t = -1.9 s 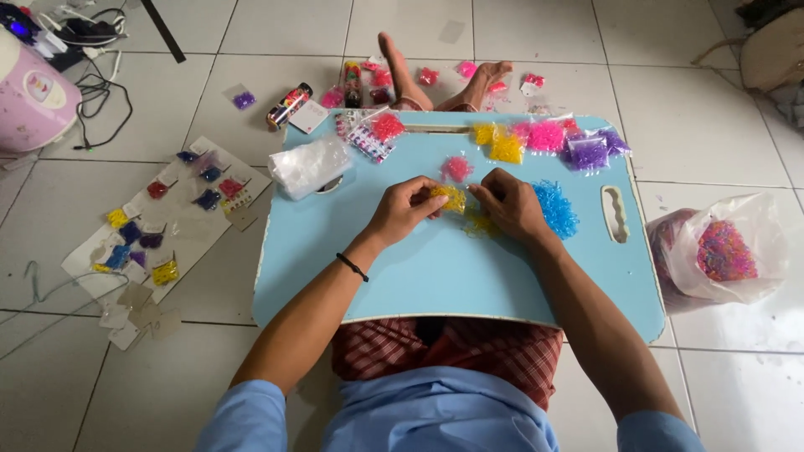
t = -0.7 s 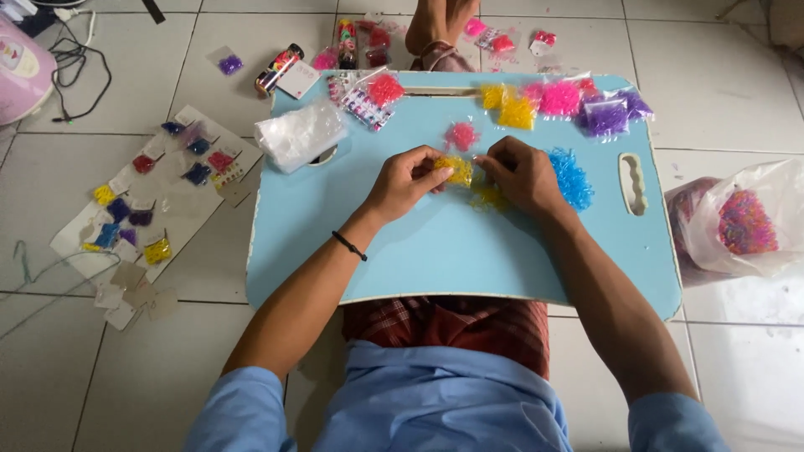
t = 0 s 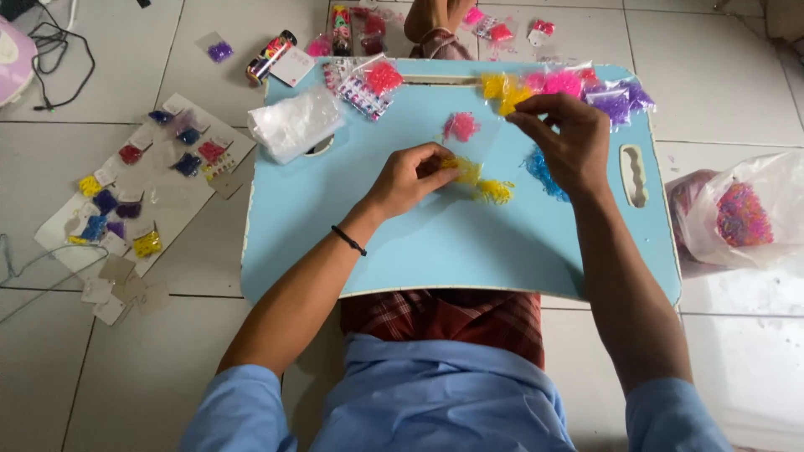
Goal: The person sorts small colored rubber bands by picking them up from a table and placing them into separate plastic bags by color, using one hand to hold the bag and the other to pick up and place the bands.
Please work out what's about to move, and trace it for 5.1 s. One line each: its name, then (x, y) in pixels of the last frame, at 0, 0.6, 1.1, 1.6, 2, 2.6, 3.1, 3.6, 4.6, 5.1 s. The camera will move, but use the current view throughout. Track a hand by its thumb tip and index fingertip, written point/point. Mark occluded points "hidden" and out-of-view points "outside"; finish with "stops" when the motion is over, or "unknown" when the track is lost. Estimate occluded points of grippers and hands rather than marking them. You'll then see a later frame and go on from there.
small clear bag of yellow rubber bands: (462, 171) (465, 176) (466, 179) (463, 178) (458, 166) (444, 146) (444, 153) (466, 181) (470, 190) (463, 166)
single yellow rubber band: hidden (492, 133) (422, 216) (422, 216) (422, 216) (427, 213) hidden hidden hidden hidden
left hand: (455, 175)/(452, 166) (458, 183)/(455, 172) (458, 183)/(454, 172) (455, 177)/(452, 168) (452, 169)/(449, 164) (439, 147)/(437, 142) (440, 154)/(438, 148) (460, 189)/(458, 176) (461, 193)/(463, 181) (457, 167)/(455, 157)
right hand: (510, 119)/(518, 109) (490, 123)/(491, 123) (477, 148)/(473, 156) (532, 98)/(507, 123) (494, 153)/(494, 152) (438, 221)/(432, 206) (448, 195)/(446, 187) (492, 135)/(499, 142) (480, 155)/(477, 178) (518, 112)/(509, 110)

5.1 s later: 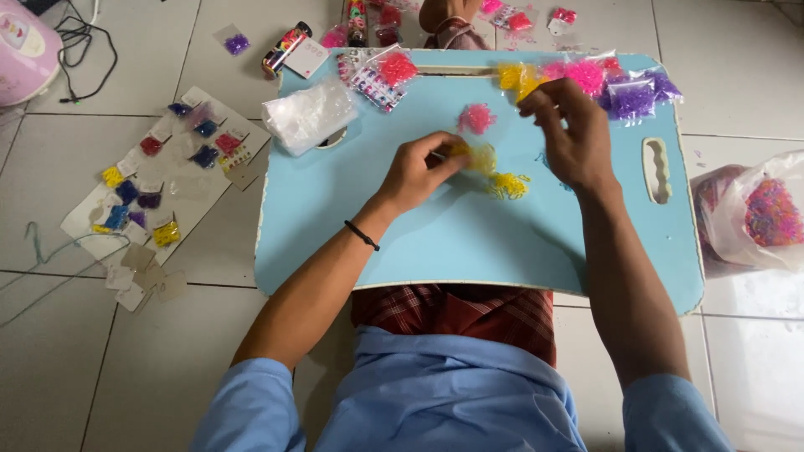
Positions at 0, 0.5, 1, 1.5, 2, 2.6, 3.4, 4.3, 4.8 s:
small clear bag of yellow rubber bands: (475, 158) (464, 145) (470, 153) (482, 177) (482, 180) (463, 142) (461, 142) (458, 137) (479, 176)
left hand: (468, 160)/(467, 149) (455, 148)/(454, 140) (459, 159)/(461, 147) (471, 182)/(470, 170) (473, 184)/(470, 172) (458, 146)/(456, 137) (454, 144)/(452, 136) (451, 139)/(451, 133) (470, 180)/(468, 169)
right hand: (532, 102)/(523, 100) (492, 173)/(484, 157) (513, 122)/(520, 104) (516, 119)/(525, 98) (501, 133)/(483, 150) (517, 109)/(509, 121) (489, 171)/(480, 152) (483, 184)/(480, 182) (512, 134)/(517, 133)

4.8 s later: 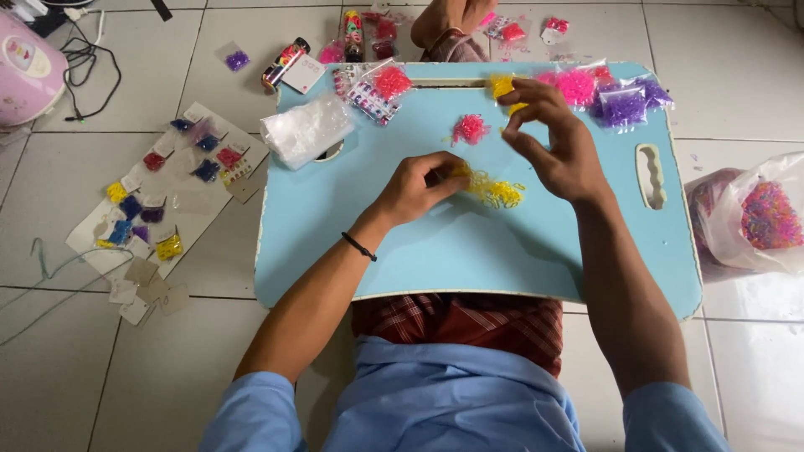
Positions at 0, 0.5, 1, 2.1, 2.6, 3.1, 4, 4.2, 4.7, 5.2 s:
small clear bag of yellow rubber bands: (475, 183) (449, 145) (444, 142) (449, 145) (451, 145) (452, 146) (452, 149) (456, 154) (469, 176) (469, 178)
left hand: (465, 187)/(464, 176) (441, 147)/(441, 142) (438, 144)/(436, 139) (443, 148)/(441, 144) (443, 148)/(441, 145) (444, 148)/(441, 144) (445, 150)/(443, 146) (447, 158)/(448, 152) (463, 182)/(460, 169) (464, 182)/(461, 173)
right hand: (505, 141)/(510, 140) (470, 174)/(469, 164) (482, 182)/(484, 181) (500, 184)/(491, 172) (497, 188)/(493, 170) (496, 185)/(494, 166) (502, 156)/(494, 146) (514, 137)/(515, 132) (532, 112)/(544, 104) (515, 136)/(510, 120)

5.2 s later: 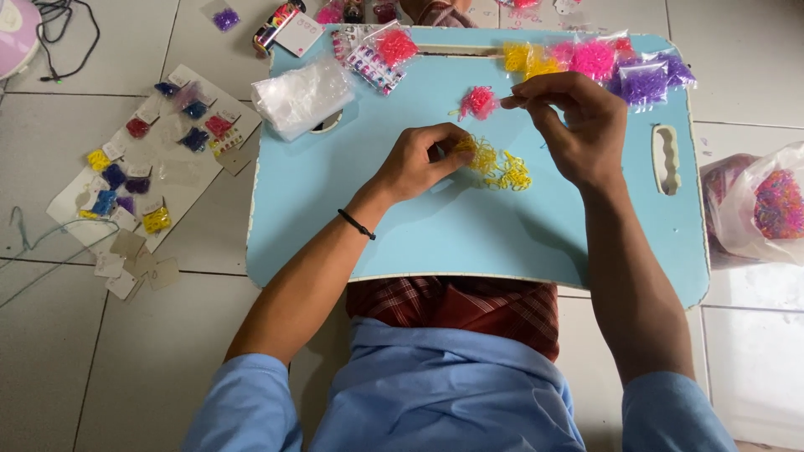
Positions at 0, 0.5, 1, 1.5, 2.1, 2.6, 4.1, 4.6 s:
small clear bag of yellow rubber bands: (477, 156) (478, 156) (478, 157) (480, 165) (476, 143) (460, 121) (460, 130) (460, 129)
left hand: (472, 160)/(468, 150) (470, 162)/(467, 151) (470, 164)/(469, 150) (471, 172)/(474, 161) (468, 150)/(468, 141) (454, 126)/(451, 118) (454, 133)/(450, 127) (454, 133)/(451, 127)
right hand: (529, 111)/(526, 93) (532, 116)/(525, 100) (564, 94)/(545, 84) (512, 132)/(483, 144) (547, 82)/(537, 85) (502, 143)/(490, 131) (489, 178)/(473, 167) (491, 174)/(476, 167)

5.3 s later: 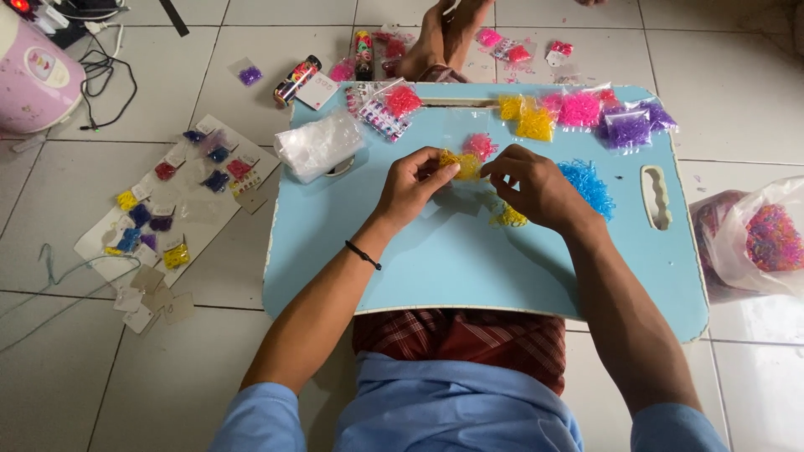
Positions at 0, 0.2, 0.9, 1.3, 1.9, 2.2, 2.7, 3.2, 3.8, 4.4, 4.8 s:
right hand: (495, 185)/(483, 174) (495, 181)/(482, 167) (497, 171)/(488, 163) (497, 173)/(491, 166) (500, 169)/(494, 162) (500, 171)/(493, 162) (499, 171)/(490, 162) stops

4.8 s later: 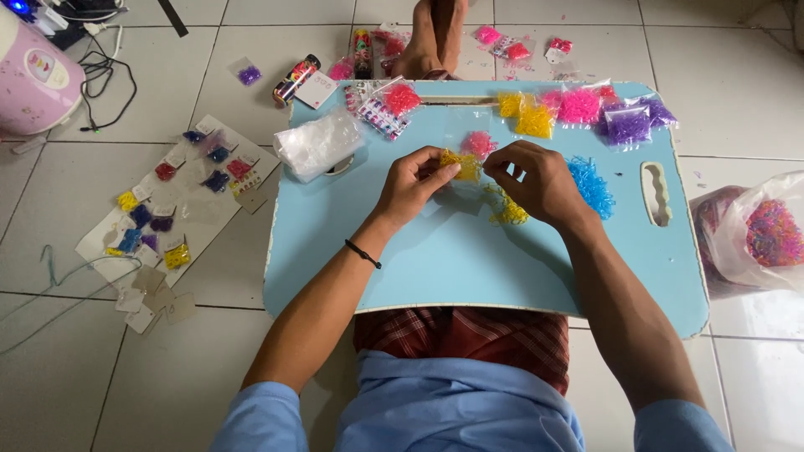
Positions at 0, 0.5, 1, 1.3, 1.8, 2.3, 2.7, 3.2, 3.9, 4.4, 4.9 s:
small clear bag of yellow rubber bands: (462, 167) (463, 168) (464, 168) (464, 167) (466, 172) (478, 190) stops
left hand: (455, 169)/(453, 165) (457, 169)/(455, 166) (457, 170)/(455, 166) (457, 169)/(455, 165) (459, 174)/(457, 170) (469, 189)/(467, 182) stops
right hand: (495, 175)/(485, 164) (496, 176)/(486, 164) (495, 178)/(485, 165) (496, 173)/(492, 161) (498, 163)/(499, 153) (514, 140)/(519, 128) (506, 147)/(505, 138) (508, 150)/(510, 144) (509, 155)/(512, 145) (507, 150)/(499, 139) (509, 147)/(510, 144)

